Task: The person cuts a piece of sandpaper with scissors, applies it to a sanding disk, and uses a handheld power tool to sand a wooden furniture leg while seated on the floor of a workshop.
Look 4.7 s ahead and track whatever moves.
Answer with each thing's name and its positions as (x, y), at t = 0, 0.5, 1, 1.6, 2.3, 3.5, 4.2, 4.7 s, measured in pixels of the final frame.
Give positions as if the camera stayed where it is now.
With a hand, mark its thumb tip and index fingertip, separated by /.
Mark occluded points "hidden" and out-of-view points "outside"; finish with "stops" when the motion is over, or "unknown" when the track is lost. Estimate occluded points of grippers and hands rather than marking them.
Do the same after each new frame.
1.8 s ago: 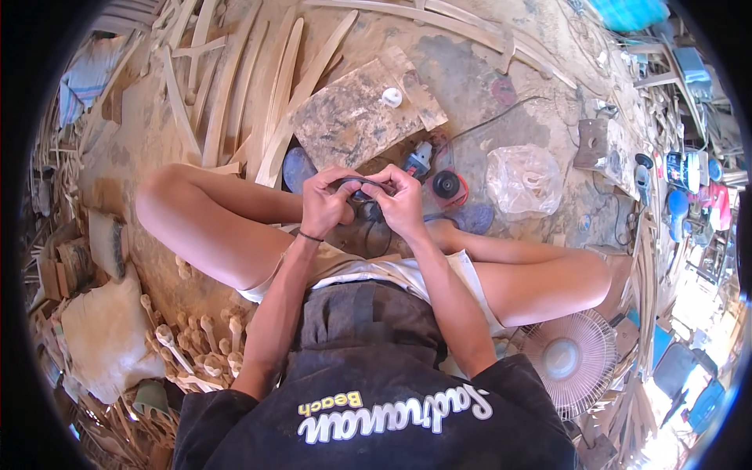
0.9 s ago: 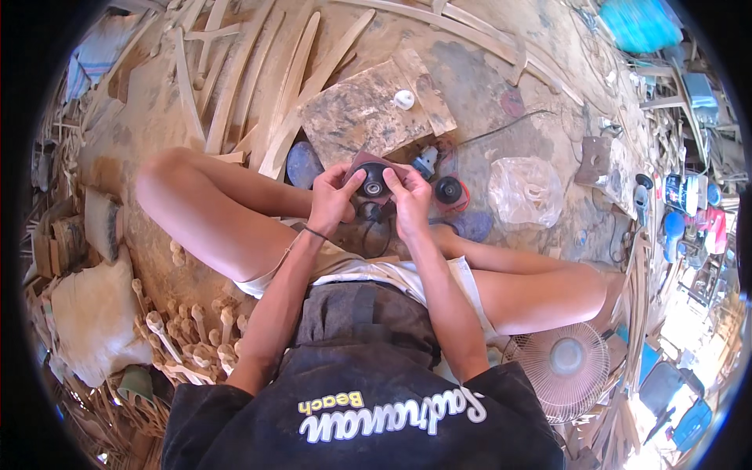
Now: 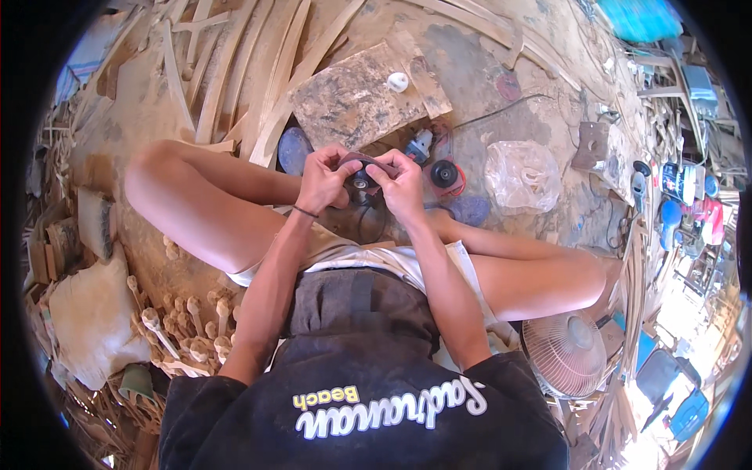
black sanding disk with attached sandpaper square: (363, 169) (364, 167) (458, 142) stops
black sanding disk: (443, 174) (443, 174) (443, 174) (439, 174) (448, 170) (325, 103) (307, 108) (308, 107)
maroon sandpaper square: hidden hidden hidden hidden (450, 182) (359, 127) stops
small white glue bottle: (397, 82) (397, 82) (397, 82) (397, 82) (397, 82) (387, 146) (364, 146) (364, 145)
left hand: (358, 164)/(358, 160) (356, 155)/(356, 154) (333, 133)/(344, 137) (337, 140)/(346, 143) (347, 141)/(351, 142) (347, 114)/(317, 88) (351, 148)/(341, 108) (352, 149)/(341, 108)
right hand: (368, 167)/(371, 165) (376, 160)/(377, 159) (464, 175)/(465, 181) (432, 177)/(462, 178) (444, 174)/(459, 178) (380, 147)/(392, 143) (361, 149)/(375, 147) (362, 149)/(375, 146)

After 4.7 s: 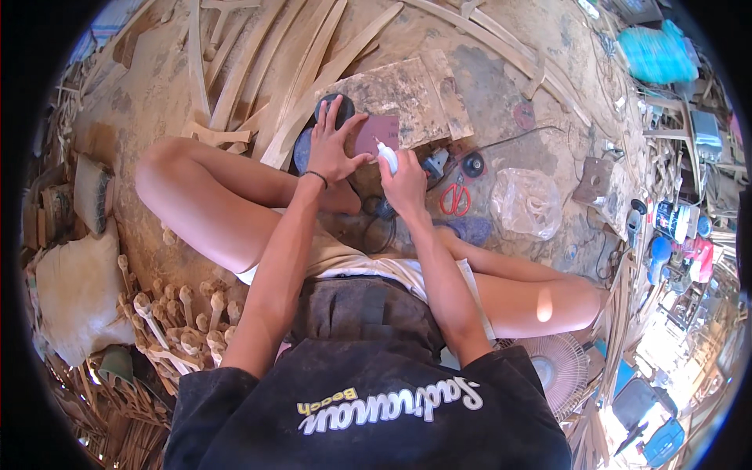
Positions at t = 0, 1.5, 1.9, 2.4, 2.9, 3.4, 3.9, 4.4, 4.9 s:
small white glue bottle: (388, 157) (374, 148) (374, 151) (377, 161) (384, 170) (395, 170) (402, 166) (405, 161) (404, 158)
right hand: (382, 160)/(395, 159) (369, 149)/(382, 149) (369, 153)/(382, 152) (371, 163)/(382, 161) (379, 173)/(391, 168) (389, 173)/(401, 173) (395, 168)/(407, 170) (399, 163)/(410, 165) (399, 159)/(410, 161)

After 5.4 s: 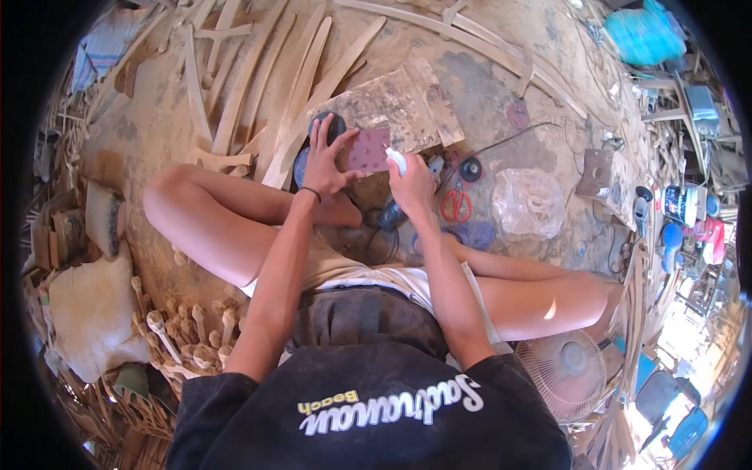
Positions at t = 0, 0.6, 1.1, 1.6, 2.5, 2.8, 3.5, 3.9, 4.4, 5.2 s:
black sanding disk: (327, 129) (327, 129) (328, 130) (347, 152) (370, 150) stops
small white glue bottle: (396, 160) (394, 153) (404, 105) stops
left hand: (359, 178)/(357, 132) (360, 178)/(357, 131) (337, 154)/(322, 112) (355, 169)/(343, 127) (358, 171)/(346, 134) (357, 171)/(351, 138) stops
right hand: (392, 161)/(404, 162) (389, 154)/(400, 153) (401, 112)/(410, 103) (386, 174)/(392, 155) (371, 159)/(381, 144) (369, 159)/(380, 144) (369, 159)/(379, 144) (368, 160)/(388, 141) (396, 165)/(400, 141) (398, 166)/(400, 143)

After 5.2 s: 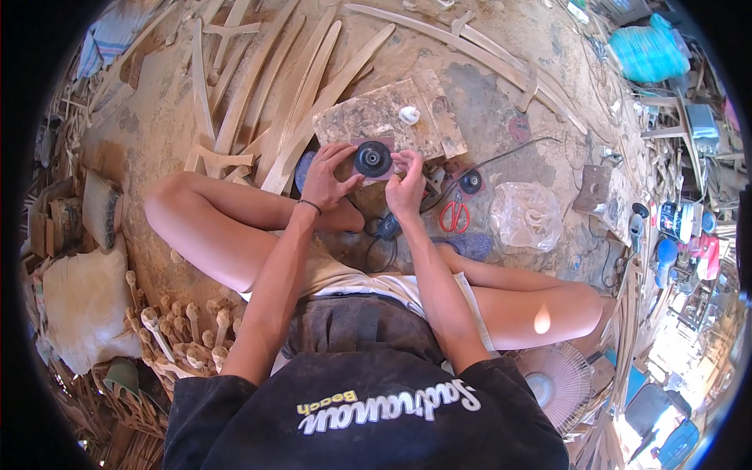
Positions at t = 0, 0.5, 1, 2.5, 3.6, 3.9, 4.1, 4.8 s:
right hand: (400, 176)/(403, 153) (399, 175)/(403, 153) (401, 173)/(405, 154) (381, 170)/(387, 158) (367, 181)/(375, 170) (364, 168)/(371, 161) (367, 162)/(373, 158) (369, 165)/(379, 167)

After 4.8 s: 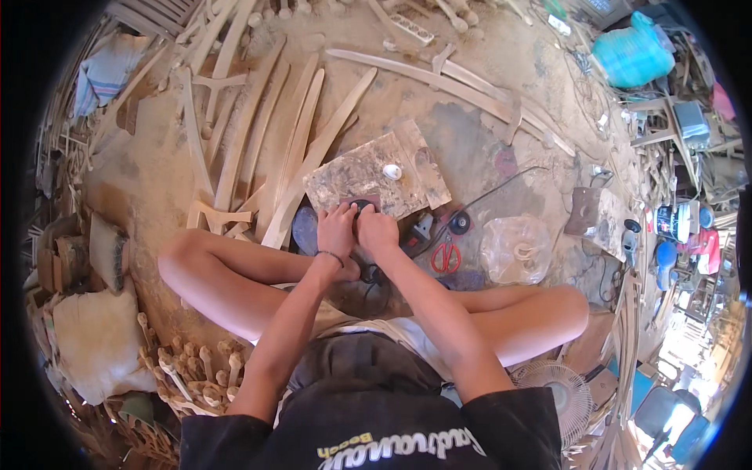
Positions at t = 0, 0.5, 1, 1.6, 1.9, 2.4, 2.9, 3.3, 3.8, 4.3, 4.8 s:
black sanding disk with attached sandpaper square: (458, 222) (458, 222) (458, 222) (458, 222) (458, 222) (458, 222) (458, 222) (458, 222) (458, 222) (459, 230) (433, 212)
black sanding disk: (361, 211) (364, 216) (365, 212) (365, 216) (367, 213) (366, 211) (366, 211) (365, 210) (424, 241) (475, 269) (475, 269)
maroon sandpaper square: (363, 207) (364, 212) (366, 208) (363, 213) (368, 209) (368, 207) (366, 209) (363, 206) (402, 227) (439, 248) (471, 266)
left hand: (353, 222)/(356, 206) (332, 231)/(325, 231) (356, 227)/(361, 208) (350, 229)/(346, 203) (360, 225)/(365, 203) (355, 227)/(361, 207) (186, 111)/(196, 110) (192, 90)/(196, 86) (265, 111)/(258, 104) (316, 160)/(310, 148) (428, 215)/(424, 181)
right hand: (360, 218)/(370, 219) (362, 215)/(382, 212) (365, 225)/(372, 221) (361, 219)/(381, 223) (364, 222)/(378, 218) (362, 220)/(373, 221) (355, 212)/(376, 210) (353, 212)/(373, 210) (464, 249)/(481, 252) (454, 230)/(462, 228) (427, 233)/(443, 219)

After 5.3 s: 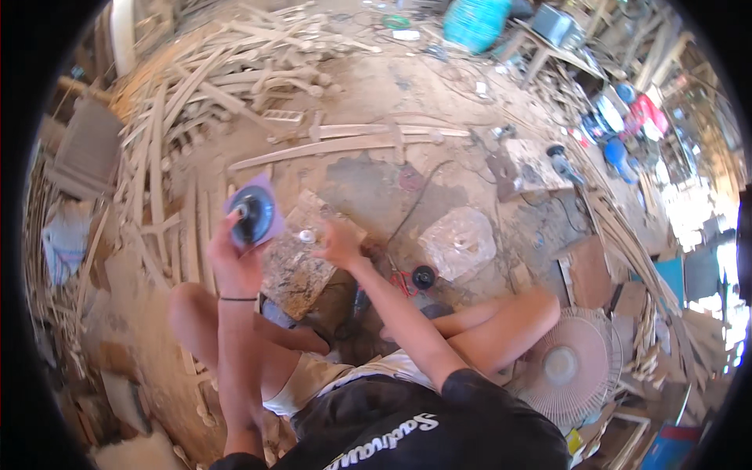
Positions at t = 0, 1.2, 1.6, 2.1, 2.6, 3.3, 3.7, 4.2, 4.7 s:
black sanding disk with attached sandpaper square: (251, 213) (242, 210) (240, 213) (245, 219) (248, 222) (238, 215) (243, 224) (244, 232) (212, 247)
small white glue bottle: (307, 236) (453, 288) (451, 288) (451, 288) (451, 288) (451, 288) (451, 288) (451, 288) hidden
red-handled scissors: (399, 280) (399, 280) (396, 277) (392, 280) (422, 263) (410, 256) (399, 269) (342, 285) (285, 272)
left hand: (233, 215)/(242, 204) (242, 207)/(233, 194) (241, 210)/(235, 196) (250, 218)/(245, 201) (241, 220)/(244, 208) (247, 218)/(243, 199) (249, 219)/(255, 199) (252, 217)/(263, 204) (232, 238)/(235, 216)
right hand: (315, 251)/(320, 223) (448, 282)/(447, 286) (400, 287)/(414, 282) (394, 286)/(406, 283) (414, 268)/(417, 271) (399, 247)/(404, 256) (396, 250)/(399, 261) (352, 258)/(345, 270) (312, 247)/(315, 262)

